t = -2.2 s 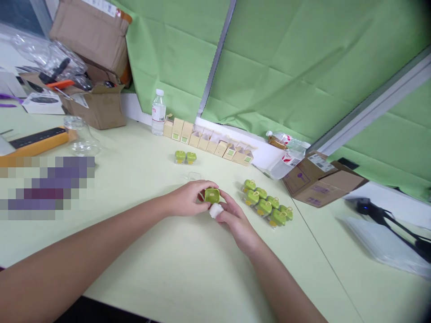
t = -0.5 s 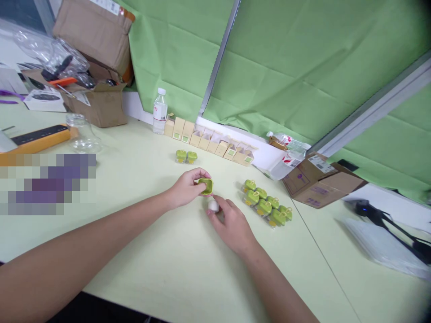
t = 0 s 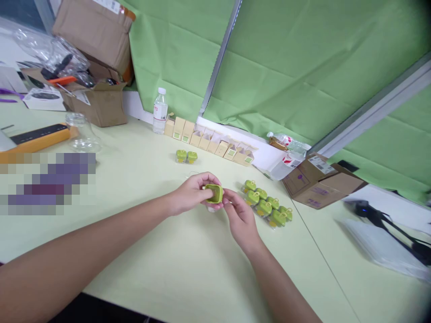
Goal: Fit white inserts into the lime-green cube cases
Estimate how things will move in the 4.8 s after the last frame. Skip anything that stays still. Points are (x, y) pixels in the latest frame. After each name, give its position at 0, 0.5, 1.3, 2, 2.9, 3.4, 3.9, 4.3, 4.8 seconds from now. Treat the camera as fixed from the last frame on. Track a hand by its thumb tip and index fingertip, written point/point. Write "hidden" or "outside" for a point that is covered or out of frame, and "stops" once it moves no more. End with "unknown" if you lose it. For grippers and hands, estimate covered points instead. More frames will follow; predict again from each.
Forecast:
lime-green cube case: (214, 194) (220, 200) (220, 203) (220, 203) (220, 202) (202, 177) (202, 186) stops
small gold ring fitting: hidden hidden hidden hidden hidden (246, 188) (244, 195) (244, 199) (237, 200)
left hand: (219, 193)/(219, 187) (227, 200)/(227, 194) (230, 219)/(236, 201) (229, 217)/(235, 200) (229, 212)/(232, 195) (214, 183)/(210, 176) (203, 183)/(211, 183) stops
right hand: (224, 198)/(219, 191) (224, 200)/(224, 204) (224, 202)/(221, 197) (225, 201)/(223, 198) (236, 194)/(237, 194) (250, 188)/(250, 191) (240, 193)/(247, 200) (238, 197)/(242, 196) (233, 201)/(234, 195)

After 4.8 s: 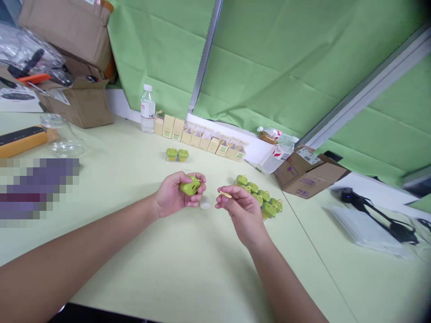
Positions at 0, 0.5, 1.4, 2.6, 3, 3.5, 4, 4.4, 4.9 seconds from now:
lime-green cube case: (190, 186) (190, 186) (193, 183) (187, 164) (187, 196) stops
small gold ring fitting: (226, 195) (222, 192) (215, 205) (216, 204) (216, 206) (216, 206) (216, 205) (219, 200) (217, 195)
left hand: (192, 181)/(202, 182) (194, 182)/(203, 183) (192, 176)/(203, 179) (185, 166)/(189, 159) (189, 193)/(191, 195) (183, 167)/(186, 171) (190, 188)/(183, 189) (192, 199)/(183, 193) (190, 207)/(183, 199)
right hand: (223, 197)/(223, 190) (221, 195)/(223, 192) (221, 208)/(219, 209) (219, 206)/(216, 202) (219, 206)/(217, 207) (226, 195)/(220, 199) (220, 207)/(220, 207) (222, 200)/(218, 200) (219, 197)/(216, 195)

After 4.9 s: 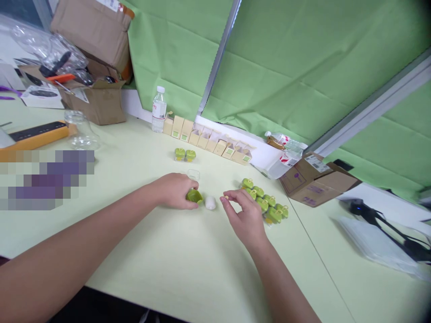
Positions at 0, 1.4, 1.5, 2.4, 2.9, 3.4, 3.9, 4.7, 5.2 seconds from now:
left hand: (196, 206)/(190, 198) (197, 207)/(190, 200) (197, 207)/(190, 200) (207, 201)/(213, 186) (213, 198)/(219, 201) (213, 197)/(219, 199) (215, 203)/(221, 196) (213, 200)/(218, 201) (201, 208)/(195, 200)

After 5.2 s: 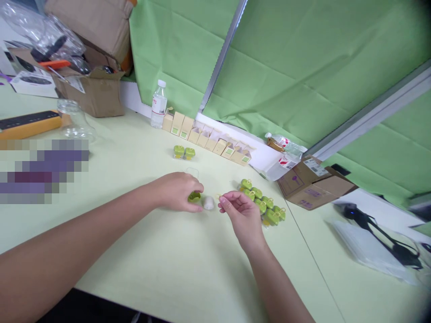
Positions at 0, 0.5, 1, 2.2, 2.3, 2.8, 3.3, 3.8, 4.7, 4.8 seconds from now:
lime-green cube case: (195, 196) (194, 194) (205, 195) (209, 196) (210, 196) (211, 201) (208, 205) (208, 208) (216, 206) (217, 204)
small gold ring fitting: (218, 200) (218, 197) (218, 197) (226, 195) (225, 196) hidden hidden hidden hidden hidden
left hand: (200, 208)/(193, 200) (194, 201)/(192, 194) (202, 202)/(212, 194) (206, 204)/(221, 193) (206, 204)/(221, 193) (206, 205)/(220, 198) (206, 207)/(220, 203) (205, 209)/(220, 206) (217, 212)/(231, 201) (216, 212)/(231, 201)
right hand: (221, 198)/(224, 198) (219, 200)/(222, 197) (221, 200)/(222, 195) (230, 198)/(228, 193) (230, 198)/(228, 193) (217, 205)/(217, 202) (214, 206)/(210, 203) (215, 206)/(208, 209) (217, 201)/(213, 197) (218, 200)/(213, 197)

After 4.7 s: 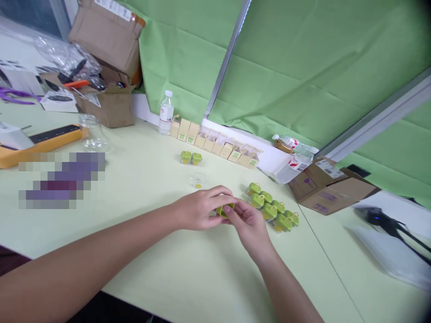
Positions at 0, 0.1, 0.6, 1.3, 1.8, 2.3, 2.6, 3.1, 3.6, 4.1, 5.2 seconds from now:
lime-green cube case: (225, 211) (226, 209) (232, 207) (226, 210) (224, 212) (211, 200) (210, 193) (211, 199) (210, 207) (209, 211) (209, 216)
white insert: (217, 209) (217, 209) (217, 209) hidden hidden hidden (217, 211) (225, 202) (216, 206) (214, 209) (213, 212)
left hand: (225, 217)/(239, 206) (225, 217)/(239, 206) (224, 199)/(227, 198) (220, 205)/(217, 207) (221, 218)/(241, 199) (221, 204)/(222, 196) (211, 198)/(220, 191) (212, 201)/(219, 196) (214, 210)/(216, 205) (212, 215)/(219, 203) (215, 217)/(225, 205)
right hand: (225, 205)/(221, 202) (226, 205)/(221, 202) (232, 203)/(229, 205) (226, 206)/(224, 209) (224, 206)/(223, 205) (221, 210)/(216, 201) (218, 215)/(217, 209) (227, 208)/(232, 203) (219, 211)/(220, 203) (216, 213)/(216, 203) (212, 216)/(217, 206)

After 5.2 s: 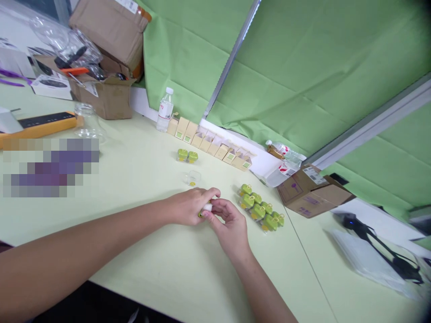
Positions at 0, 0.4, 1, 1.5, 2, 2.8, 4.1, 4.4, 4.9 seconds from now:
lime-green cube case: (202, 213) (205, 204) (207, 206) (207, 205) (217, 212) (235, 198) (226, 208) (229, 207) (227, 204)
white insert: (207, 209) (209, 203) (211, 205) (211, 204) (217, 212) (228, 199) (218, 204) stops
left hand: (208, 214)/(218, 203) (211, 210)/(220, 193) (214, 213)/(225, 192) (216, 211)/(225, 192) (230, 235)/(230, 208) (214, 195)/(220, 183) (219, 212)/(223, 192) (215, 197)/(215, 186) (221, 199)/(220, 194)
right hand: (206, 212)/(210, 203) (228, 198)/(230, 196) (225, 203)/(230, 190) (235, 198)/(236, 189) (220, 204)/(211, 203) (237, 197)/(234, 192) (219, 213)/(220, 197) (220, 212)/(224, 196) (219, 211)/(224, 194)

